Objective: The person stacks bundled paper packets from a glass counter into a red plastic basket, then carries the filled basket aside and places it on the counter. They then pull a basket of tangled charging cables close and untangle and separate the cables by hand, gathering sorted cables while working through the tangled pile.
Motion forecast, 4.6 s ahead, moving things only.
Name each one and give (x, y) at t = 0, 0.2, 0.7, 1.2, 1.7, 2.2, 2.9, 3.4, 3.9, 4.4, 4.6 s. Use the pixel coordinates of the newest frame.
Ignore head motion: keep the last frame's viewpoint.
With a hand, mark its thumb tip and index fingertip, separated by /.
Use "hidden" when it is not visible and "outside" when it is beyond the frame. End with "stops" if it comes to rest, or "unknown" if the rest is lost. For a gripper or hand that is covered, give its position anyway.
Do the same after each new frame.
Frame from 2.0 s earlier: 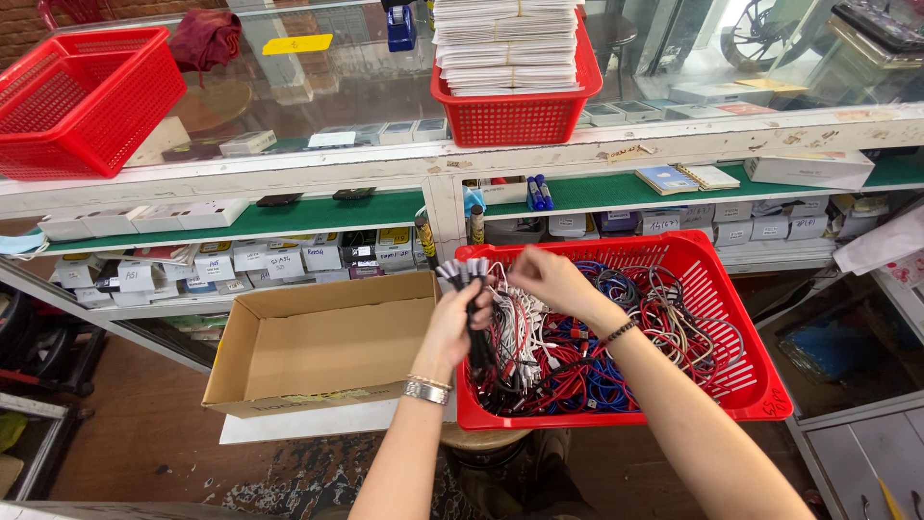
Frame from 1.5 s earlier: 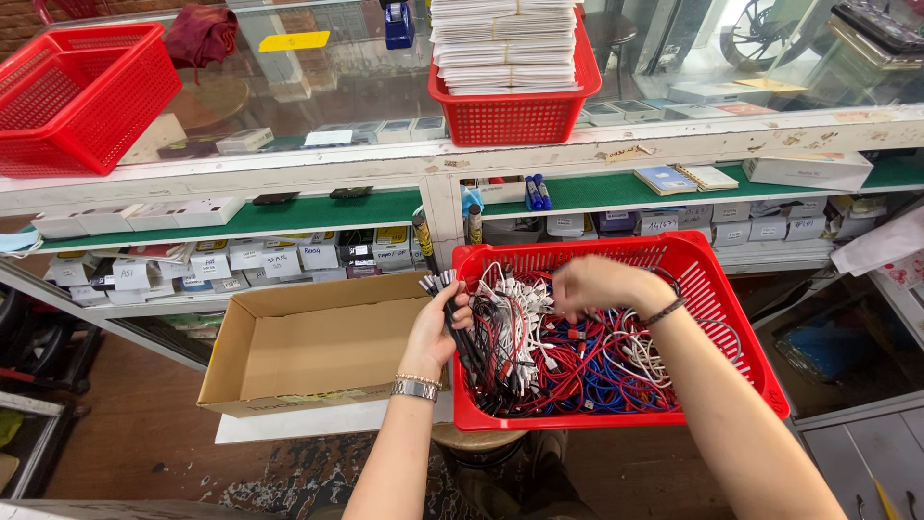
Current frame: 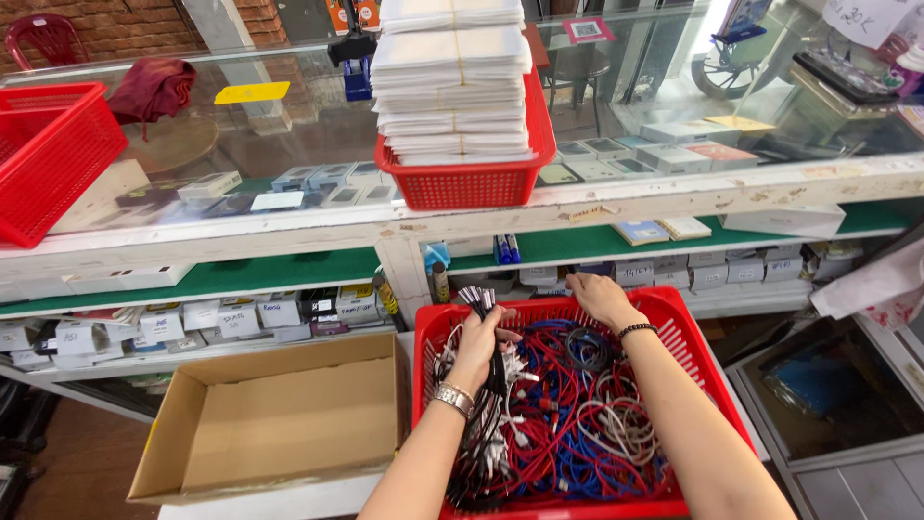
bundle of black cables with silver plugs: (491, 335) (502, 320) (501, 310) (502, 311) (492, 320) (458, 327) (352, 327) (310, 278) (351, 304) (356, 330) (387, 340)
small black tray of yellow rubber bands: hidden hidden (545, 297) (567, 289) (557, 282) (538, 265) (394, 259) (357, 202) (358, 198) (366, 197) (366, 197)
yellow rubber band: hidden hidden hidden hidden hidden hidden hidden hidden hidden (339, 203) (403, 301)
left hand: (495, 305)/(503, 306) (509, 300)/(511, 299) (510, 296)/(511, 304) (511, 298)/(508, 298) (501, 307)/(498, 303) (469, 305)/(472, 310) (366, 296)/(359, 294) (312, 231)/(312, 239) (358, 278)/(372, 280) (355, 294)/(370, 296) (403, 314)/(407, 315)
right hand: (566, 276)/(567, 281) (559, 276)/(564, 288) (556, 286)/(561, 292) (579, 274)/(579, 274) (572, 256)/(574, 260) (549, 244)/(548, 246) (405, 272)/(400, 244) (357, 234)/(350, 222) (347, 206)/(340, 201) (340, 206)/(344, 201) (406, 295)/(406, 301)

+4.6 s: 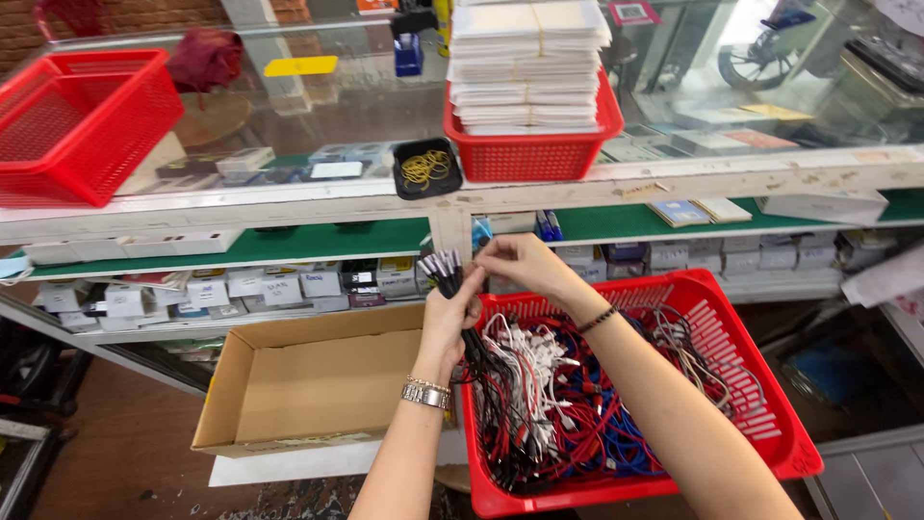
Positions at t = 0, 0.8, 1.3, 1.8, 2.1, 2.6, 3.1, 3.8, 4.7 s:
bundle of black cables with silver plugs: (458, 300) (526, 325) (545, 344) (539, 354) (514, 333) (519, 328) (524, 317) (538, 304) (521, 285)
yellow rubber band: (478, 263) hidden hidden hidden hidden hidden hidden hidden (549, 305)
left hand: (475, 276)/(476, 277) (554, 315)/(555, 330) (573, 334)/(576, 346) (572, 343)/(566, 362) (548, 312)/(535, 332) (551, 299)/(544, 319) (547, 298)/(549, 308) (550, 308)/(542, 317) (530, 288)/(529, 302)
right hand: (481, 257)/(479, 264) (545, 305)/(540, 273) (530, 303)/(536, 296) (546, 266)/(510, 285) (554, 262)/(515, 267) (514, 270)/(506, 260) (552, 259)/(529, 249) (542, 256)/(548, 254) (569, 320)/(574, 334)

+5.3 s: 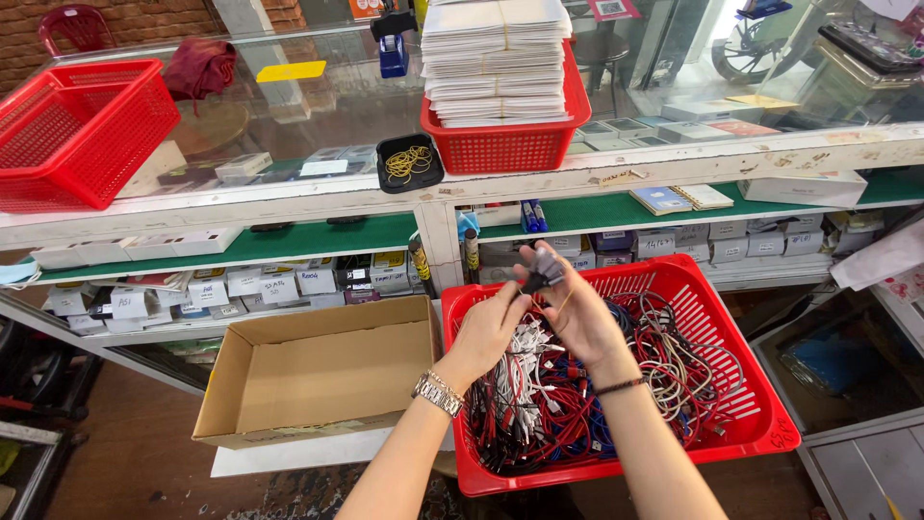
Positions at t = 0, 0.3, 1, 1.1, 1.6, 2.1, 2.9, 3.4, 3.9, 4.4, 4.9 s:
bundle of black cables with silver plugs: (528, 292) (545, 289) (502, 283) (512, 293) (468, 309) (359, 321) (380, 363) (407, 351) stops
yellow rubber band: (556, 299) hidden hidden hidden (496, 291) (391, 297) hidden hidden hidden hidden hidden
left hand: (524, 298)/(519, 303) (534, 300)/(522, 296) (508, 296)/(512, 293) (518, 306)/(516, 297) (486, 328)/(480, 319) (393, 321)/(395, 314) (405, 329)/(395, 337) (406, 341)/(402, 332) (434, 352)/(426, 366) (454, 309)/(455, 321) (499, 317)/(507, 331)
right hand: (571, 273)/(543, 251) (536, 291)/(548, 248) (542, 279)/(534, 244) (557, 269)/(540, 242) (496, 282)/(506, 266) (395, 264)/(393, 247) (412, 398)/(414, 382) (446, 332)/(444, 326) (533, 320)/(535, 320) (519, 349)/(531, 355) (510, 337)/(513, 339)

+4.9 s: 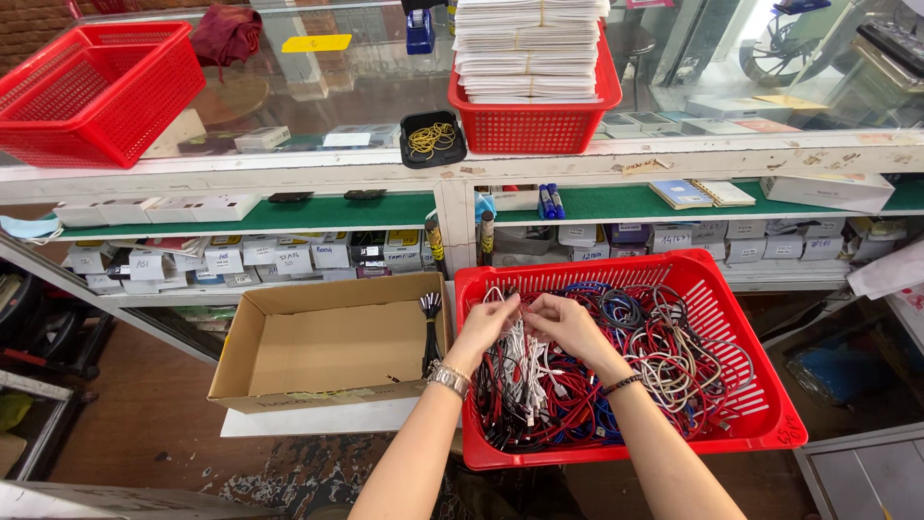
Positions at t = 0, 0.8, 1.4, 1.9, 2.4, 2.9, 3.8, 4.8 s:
bunch of red and black cables: (517, 306) (508, 313) (435, 295) (470, 290) (481, 287) (436, 283) (474, 291) (476, 313)
left hand: (515, 296)/(521, 312) (515, 314)/(511, 257) (440, 277)/(452, 273) (469, 276)/(486, 272) (469, 263)/(482, 262) (428, 252)/(441, 248) (471, 263)/(491, 260) (468, 279)/(497, 281)
right hand: (525, 315)/(527, 318) (514, 317)/(510, 307) (490, 388)/(486, 375) (517, 265)/(519, 271) (503, 301)/(507, 304) (496, 371)/(498, 367) (499, 278)/(502, 282) (521, 215)/(519, 213)

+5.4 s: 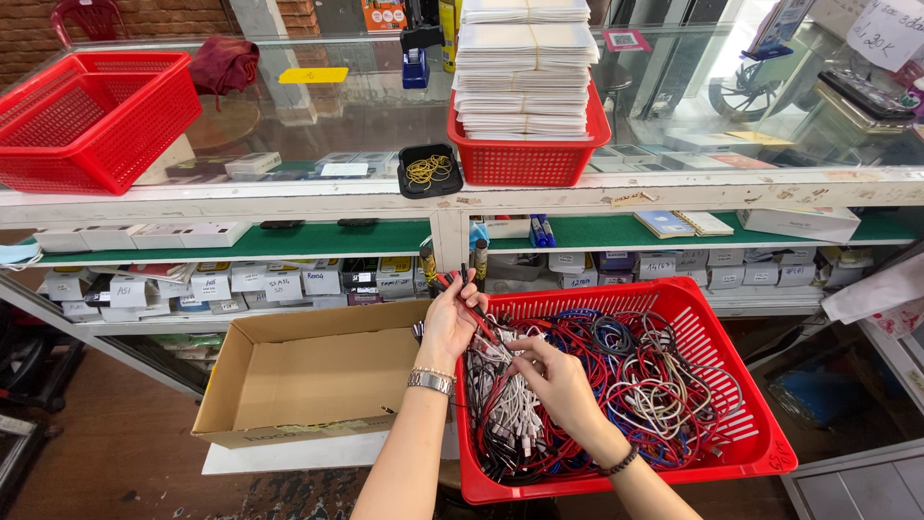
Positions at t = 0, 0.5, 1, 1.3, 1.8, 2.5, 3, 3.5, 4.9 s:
bunch of red and black cables: (471, 306) (460, 302) (474, 314) (486, 327) (472, 322) (438, 324) (479, 315) (464, 321) (433, 332)
left hand: (458, 271)/(476, 268) (439, 271)/(450, 271) (479, 289)/(494, 298) (501, 314)/(510, 329) (483, 305)/(489, 318) (439, 294)/(450, 303) (467, 279)/(485, 290) (449, 275)/(457, 280) (432, 288)/(441, 301)
right hand: (517, 362)/(511, 347) (546, 352)/(531, 345) (518, 351)/(514, 344) (504, 342)/(499, 336) (499, 295)/(491, 281) (525, 303)/(536, 315) (488, 353)/(494, 334) (519, 373)/(504, 371) (511, 383)/(515, 377)

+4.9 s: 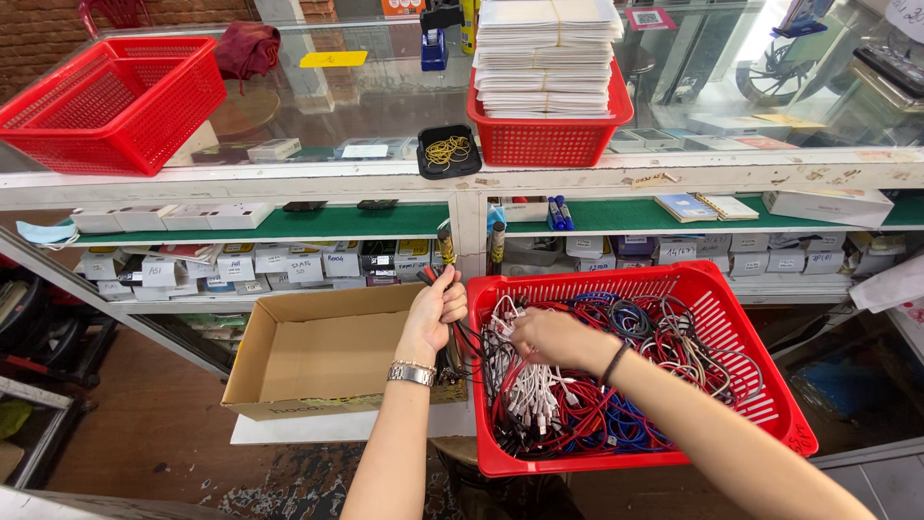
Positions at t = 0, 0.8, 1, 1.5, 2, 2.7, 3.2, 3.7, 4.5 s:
bunch of red and black cables: (452, 308) (500, 291) (498, 295) (458, 292) (482, 308) (506, 295) (517, 282) (530, 291) (522, 317)
left hand: (451, 265)/(460, 277) (474, 254)/(498, 267) (496, 257)/(506, 267) (446, 251)/(458, 258) (482, 261)/(492, 266) (521, 266)/(530, 279) (547, 276)/(538, 286) (565, 293)/(559, 296) (542, 299)/(548, 309)
right hand: (528, 359)/(532, 353) (517, 311)/(529, 302) (518, 344)/(528, 334) (537, 355)/(532, 342) (565, 253)/(565, 266) (572, 244)/(577, 250) (601, 251)/(601, 259) (582, 268)/(564, 268) (657, 215)/(640, 219)

